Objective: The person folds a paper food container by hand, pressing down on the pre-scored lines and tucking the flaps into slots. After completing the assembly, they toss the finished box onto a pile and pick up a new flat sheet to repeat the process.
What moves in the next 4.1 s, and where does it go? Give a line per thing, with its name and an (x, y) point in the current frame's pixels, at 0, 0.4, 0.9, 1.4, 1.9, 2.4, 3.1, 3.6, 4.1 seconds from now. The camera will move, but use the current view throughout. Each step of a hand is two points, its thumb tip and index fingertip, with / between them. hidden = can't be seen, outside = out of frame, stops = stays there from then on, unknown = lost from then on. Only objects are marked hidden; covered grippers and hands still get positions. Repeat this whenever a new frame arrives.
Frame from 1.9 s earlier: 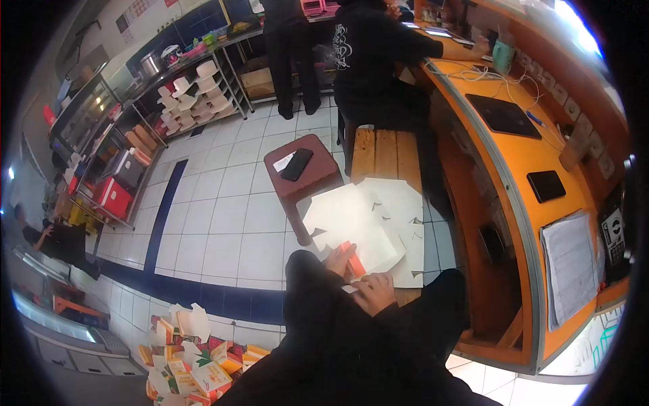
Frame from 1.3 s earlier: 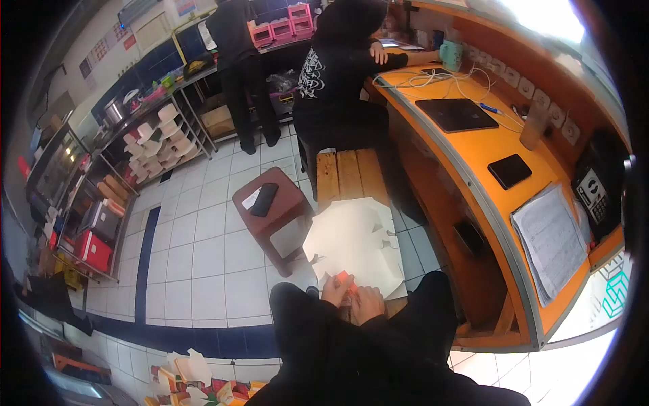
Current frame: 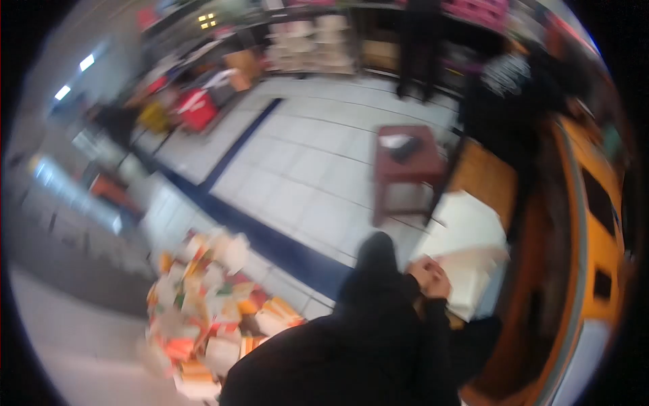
white paper food box with orange and green print: (464, 276) (459, 262) (459, 263) (456, 263) (453, 264) (417, 238) hidden hidden hidden
white paper food box with orange and green print: (469, 223) (469, 223) (469, 223) (469, 223) (469, 223) (469, 223) (469, 223) (453, 252) (451, 253)
left hand: (435, 266)/(433, 264) (430, 257)/(427, 255) (456, 271)/(452, 263) (473, 284)/(464, 284) (478, 277)/(469, 281) (390, 223)/(387, 218) (280, 280)/(266, 278) (428, 253)/(420, 238) (424, 256)/(426, 240)
right hand: (426, 270)/(430, 263) (488, 273)/(499, 269) (486, 278)/(486, 276) (481, 282)/(480, 286) (474, 285)/(474, 291) (480, 288)/(477, 292) (473, 285)/(484, 287) (473, 292)/(485, 289) (473, 293)/(484, 290)

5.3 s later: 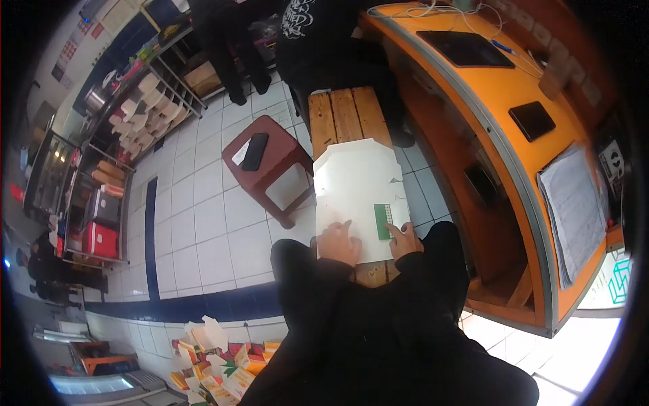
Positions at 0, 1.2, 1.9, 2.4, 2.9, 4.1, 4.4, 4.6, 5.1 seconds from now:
white paper food box with orange and green print: (360, 201) (361, 205) (364, 203) (364, 201) (364, 200) (324, 209) (325, 206) (337, 205) (339, 216)
left hand: (354, 234)/(349, 218) (396, 228)/(395, 225) (385, 219)/(381, 224) (390, 226)/(383, 224) (375, 227)/(376, 215) (331, 221)/(322, 219) (337, 222)/(325, 215) (346, 225)/(337, 222) (316, 218)/(322, 218)
right hand: (394, 239)/(389, 223) (400, 228)/(401, 229) (393, 232)/(396, 232) (397, 230)/(401, 232) (394, 233)/(398, 232) (348, 274)/(347, 265) (357, 256)/(364, 257) (358, 254)/(364, 254) (355, 253)/(359, 251)

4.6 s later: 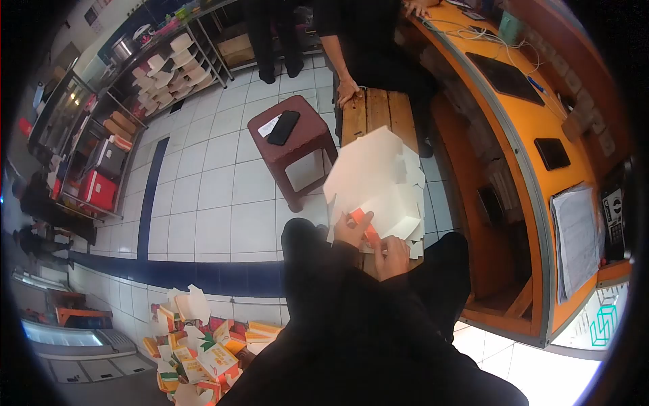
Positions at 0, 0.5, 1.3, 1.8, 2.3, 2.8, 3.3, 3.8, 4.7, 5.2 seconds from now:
white paper food box with orange and green print: (370, 190) (366, 202) (368, 205) (361, 203) (374, 210) (380, 207) (378, 217) (370, 224) outside outside
left hand: (370, 213)/(360, 209) (337, 202)/(342, 204) (348, 219)/(347, 219) (340, 216)/(340, 217) (349, 216)/(344, 219) (393, 222)/(382, 215) (395, 220)/(394, 222) (366, 236)/(367, 222) (214, 349)/(201, 351) (349, 223)/(338, 219)
right hand: (378, 242)/(384, 243) (373, 242)/(377, 240) (361, 234)/(363, 231) (355, 231)/(356, 223) (355, 229)/(357, 209) (411, 197)/(413, 200) (403, 213)/(406, 215) (414, 225)/(418, 218) (414, 226)/(416, 218) (413, 236)/(424, 222)

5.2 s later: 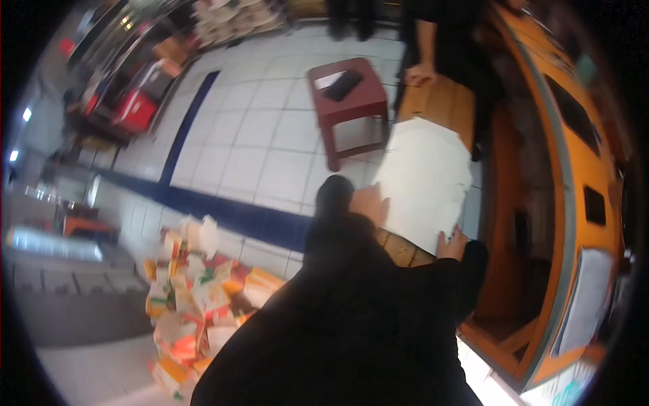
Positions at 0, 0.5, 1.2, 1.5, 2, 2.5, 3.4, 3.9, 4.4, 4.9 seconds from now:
white paper food box with orange and green print: (423, 185) (424, 181) (426, 182) (428, 180) (423, 181) (427, 186) (413, 186) (405, 176) (412, 175) (413, 183)
left hand: (387, 196)/(378, 188) (386, 199)/(377, 180) (400, 220)/(402, 200) (415, 214)/(418, 196) (429, 199)/(429, 198) (441, 222)/(443, 214) (399, 202)/(400, 201) (397, 191)/(394, 190) (407, 193)/(403, 192) (383, 178)/(390, 184)
right hand: (442, 231)/(457, 222) (444, 228)/(462, 220) (432, 230)/(439, 214) (436, 232)/(438, 217) (449, 238)/(463, 232) (447, 231)/(449, 228) (450, 228)/(454, 222) (397, 247)/(405, 235) (414, 229)/(418, 233) (405, 229)/(410, 228)

